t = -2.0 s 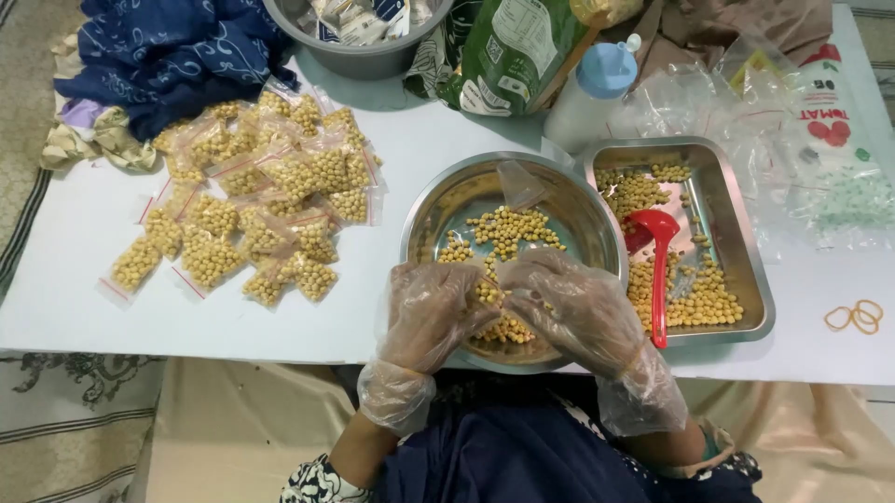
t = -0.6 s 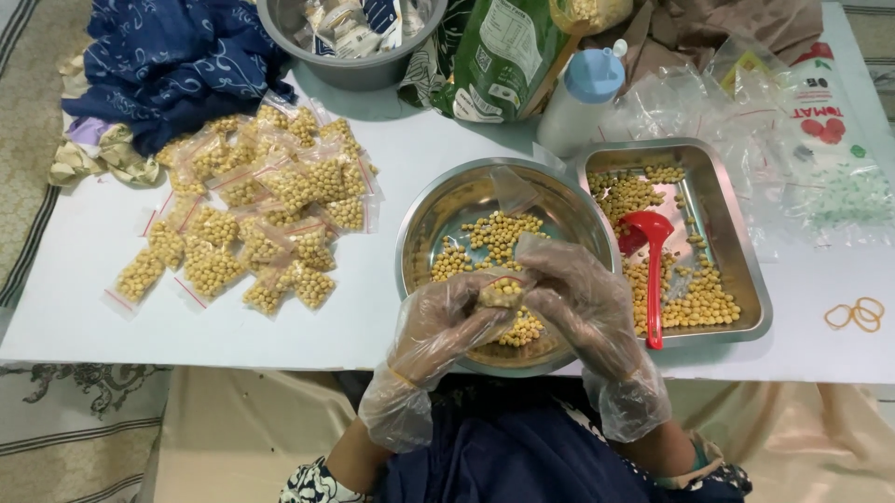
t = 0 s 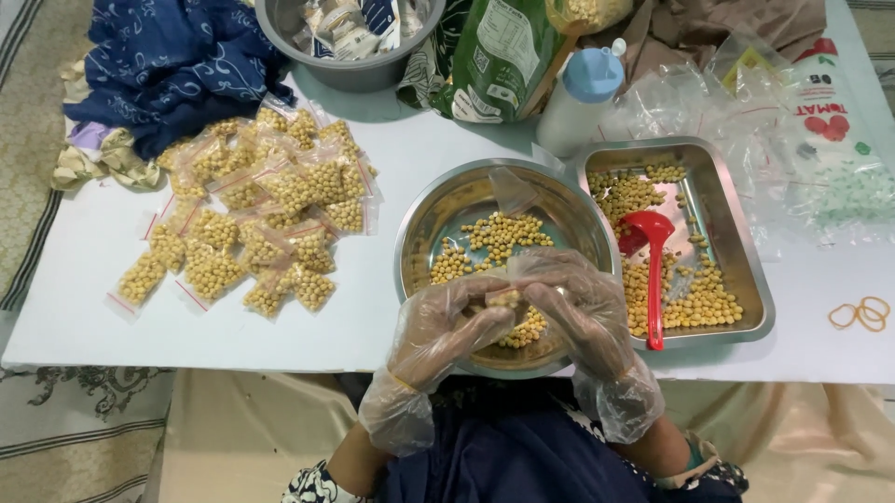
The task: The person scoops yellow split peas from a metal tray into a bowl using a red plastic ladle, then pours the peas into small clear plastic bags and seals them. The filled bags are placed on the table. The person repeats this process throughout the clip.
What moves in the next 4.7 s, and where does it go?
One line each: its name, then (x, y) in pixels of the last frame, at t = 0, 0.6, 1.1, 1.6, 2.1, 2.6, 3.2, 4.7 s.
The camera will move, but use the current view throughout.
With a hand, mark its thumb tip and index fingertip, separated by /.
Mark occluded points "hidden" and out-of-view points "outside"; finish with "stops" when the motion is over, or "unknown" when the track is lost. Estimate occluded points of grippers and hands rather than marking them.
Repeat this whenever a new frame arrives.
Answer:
small clear zip bag of peas: (502, 296) (505, 293) (507, 296) (506, 296) (504, 305) (507, 311) (506, 314) (468, 316)
left hand: (510, 318)/(505, 284) (504, 311)/(504, 283) (503, 309)/(491, 295) (512, 310)/(501, 296) (505, 302)/(501, 304) (496, 301)/(495, 304) (500, 315)/(507, 305) (457, 325)/(454, 317)
right hand: (523, 287)/(519, 281) (513, 300)/(517, 287) (510, 304)/(513, 294) (504, 306)/(515, 305) (510, 304)/(514, 303) (511, 299)/(513, 305) (508, 300)/(514, 310) (475, 315)/(478, 317)

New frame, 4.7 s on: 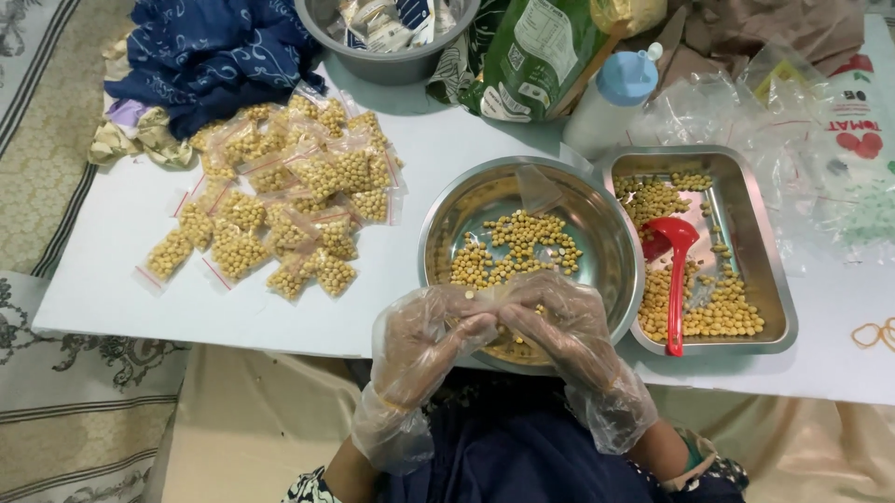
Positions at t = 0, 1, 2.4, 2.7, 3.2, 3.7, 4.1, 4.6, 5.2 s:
small clear zip bag of peas: (495, 310) (352, 331) (319, 290) (340, 292) stops
small clear zip bag: (538, 187) (538, 187) (538, 187) (538, 187) (542, 190) (533, 189) (537, 262) (536, 273) (538, 276)
left hand: (483, 319)/(481, 310) (370, 342)/(352, 313) (322, 317)/(321, 304) (361, 306)/(361, 288) (520, 256)/(517, 233) (507, 231)/(515, 223) (541, 262)/(544, 255) (523, 281)/(527, 239) (534, 284)/(523, 233)
right hand: (500, 311)/(503, 312) (400, 367)/(369, 348) (371, 357)/(336, 332) (422, 383)/(394, 369) (561, 197)/(573, 180) (538, 185)/(548, 179) (550, 264)/(537, 271) (561, 298)/(558, 295) (564, 279)/(565, 282)

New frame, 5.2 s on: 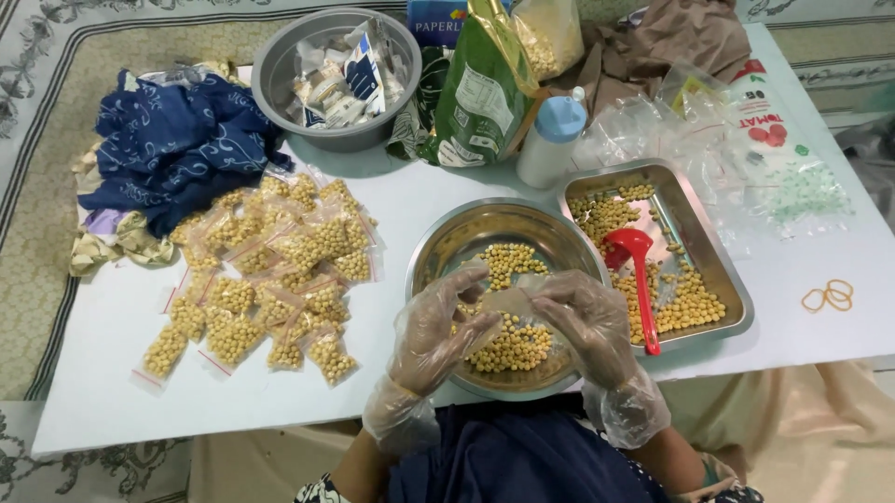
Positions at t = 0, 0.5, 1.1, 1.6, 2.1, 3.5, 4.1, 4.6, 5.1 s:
small clear zip bag: (509, 300) (521, 309) (527, 305) (525, 297) (447, 296) (477, 308) (445, 312) (480, 311) (474, 312)
left hand: (504, 314)/(486, 269) (494, 305)/(489, 295) (540, 309)/(528, 273) (536, 315)/(525, 281) (470, 314)/(449, 272) (485, 319)/(474, 289) (465, 327)/(449, 288) (489, 327)/(473, 295) (484, 325)/(475, 298)
right hand: (530, 302)/(532, 304) (538, 309)/(546, 311) (526, 307)/(545, 325) (520, 302)/(528, 297) (490, 261)/(493, 235) (500, 313)/(479, 289) (512, 360)/(497, 332) (515, 317)/(498, 301) (512, 342)/(494, 281)

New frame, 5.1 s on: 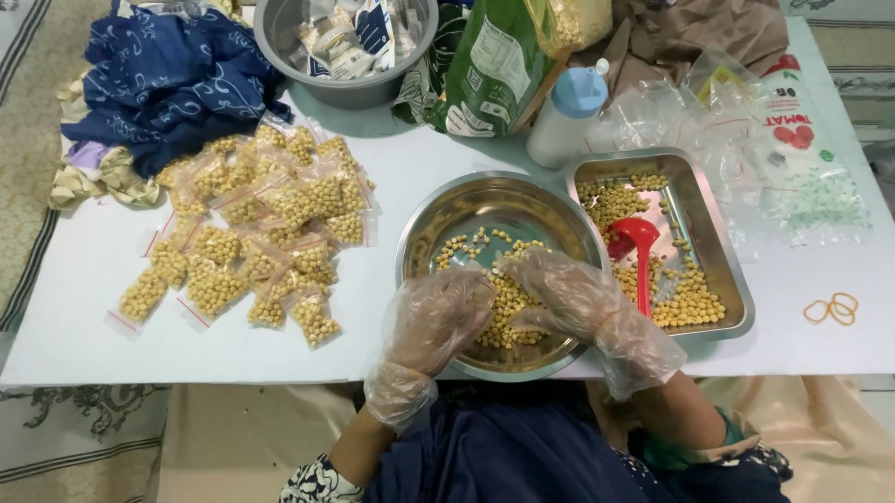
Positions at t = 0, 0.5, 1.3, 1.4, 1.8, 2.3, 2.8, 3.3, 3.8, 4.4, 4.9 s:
small clear zip bag: (482, 292) (486, 299) (482, 295) (482, 296) (481, 289) (513, 290) (519, 282) (521, 287) (523, 291) (524, 300) (528, 305)
left hand: (492, 306)/(485, 278) (489, 315)/(483, 288) (492, 308)/(478, 280) (496, 307)/(480, 281) (504, 293)/(483, 287) (485, 312)/(502, 294) (527, 302)/(521, 280) (523, 293)/(514, 305) (526, 294)/(519, 298) (525, 296)/(517, 295) (521, 301)/(517, 293)
right hand: (517, 327)/(505, 264) (513, 321)/(506, 309) (509, 337)/(499, 293) (509, 332)/(500, 297) (488, 299)/(488, 288) (540, 278)/(527, 270) (523, 294)/(525, 277) (522, 290)/(539, 299) (531, 284)/(535, 298) (531, 290)/(538, 307) (527, 296)/(533, 309)

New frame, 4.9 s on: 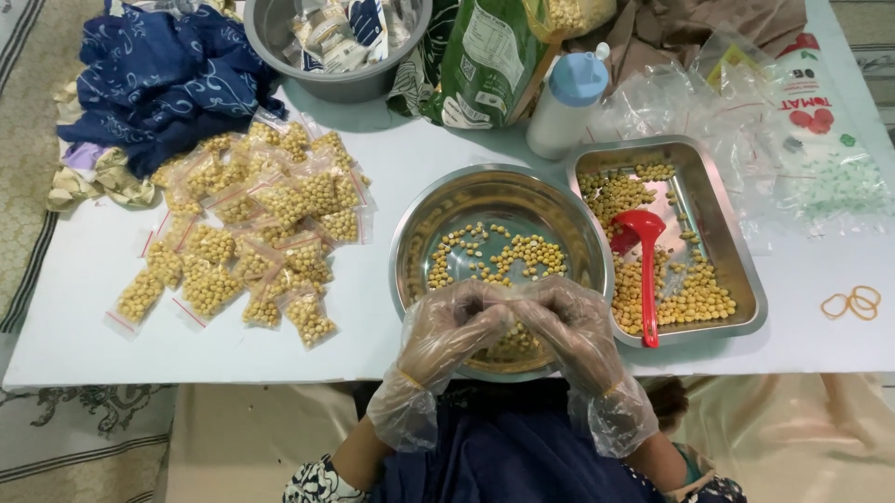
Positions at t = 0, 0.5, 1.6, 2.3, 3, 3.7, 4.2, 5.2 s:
small clear zip bag: (513, 316) (511, 318) (451, 338) (345, 343) (308, 309) (316, 310) stops
round steel bowl: (501, 272) (501, 272) (501, 272) (501, 272) (501, 272) (501, 272) (501, 272) (457, 284)
left hand: (505, 312)/(503, 303) (507, 307)/(502, 308) (436, 355)/(430, 347) (329, 331)/(327, 336) (312, 347)/(302, 331) (291, 331)/(285, 315) (430, 296)/(440, 282) (372, 251)/(364, 216)
right hand: (512, 306)/(520, 319) (513, 307)/(521, 320) (446, 351)/(450, 342) (337, 375)/(330, 366) (330, 361)/(318, 329) (309, 396)/(277, 358) (525, 338)/(505, 317) (541, 199)/(527, 167)

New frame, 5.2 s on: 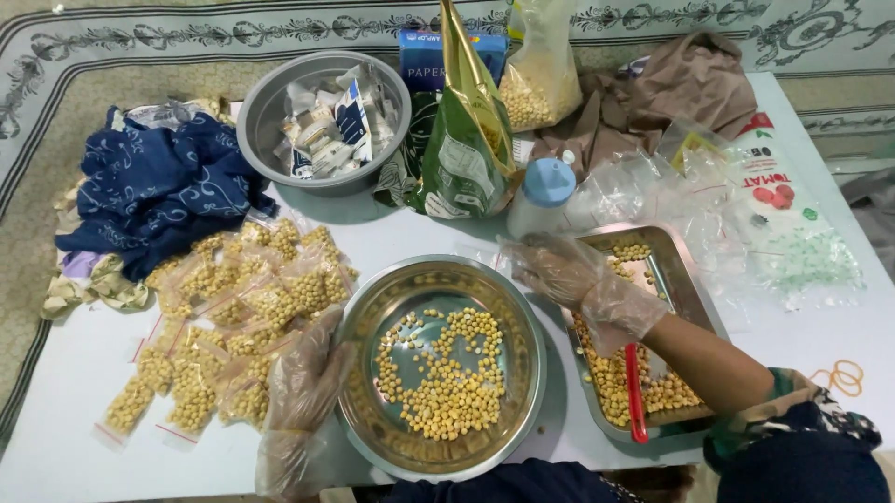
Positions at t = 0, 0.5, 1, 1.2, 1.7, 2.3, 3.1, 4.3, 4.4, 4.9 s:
small empty clear zip bag: (509, 257) (497, 256) (530, 263) (485, 310) (450, 349) (450, 349) (450, 349) (534, 332) (512, 333) (492, 325)
round steel bowl: (441, 367) (432, 360) (419, 365) (419, 365) (419, 365) (419, 365) (419, 365) (483, 349) stops
left hand: (349, 349)/(341, 310) (342, 342)/(338, 307) (414, 336)/(414, 314) (483, 352)/(480, 324) (551, 445)/(570, 420) (543, 443)/(552, 436) (578, 433)/(580, 398) (528, 413)/(518, 398) (490, 375)/(488, 362) (466, 381)/(462, 353)
right hand: (521, 273)/(505, 241) (505, 264)/(499, 243) (547, 294)/(557, 288) (525, 321)/(515, 302) (525, 307)/(519, 295) (550, 393)/(545, 384) (594, 342)/(579, 323) (575, 349)/(577, 341) (533, 358)/(552, 348) (503, 334)/(529, 346)

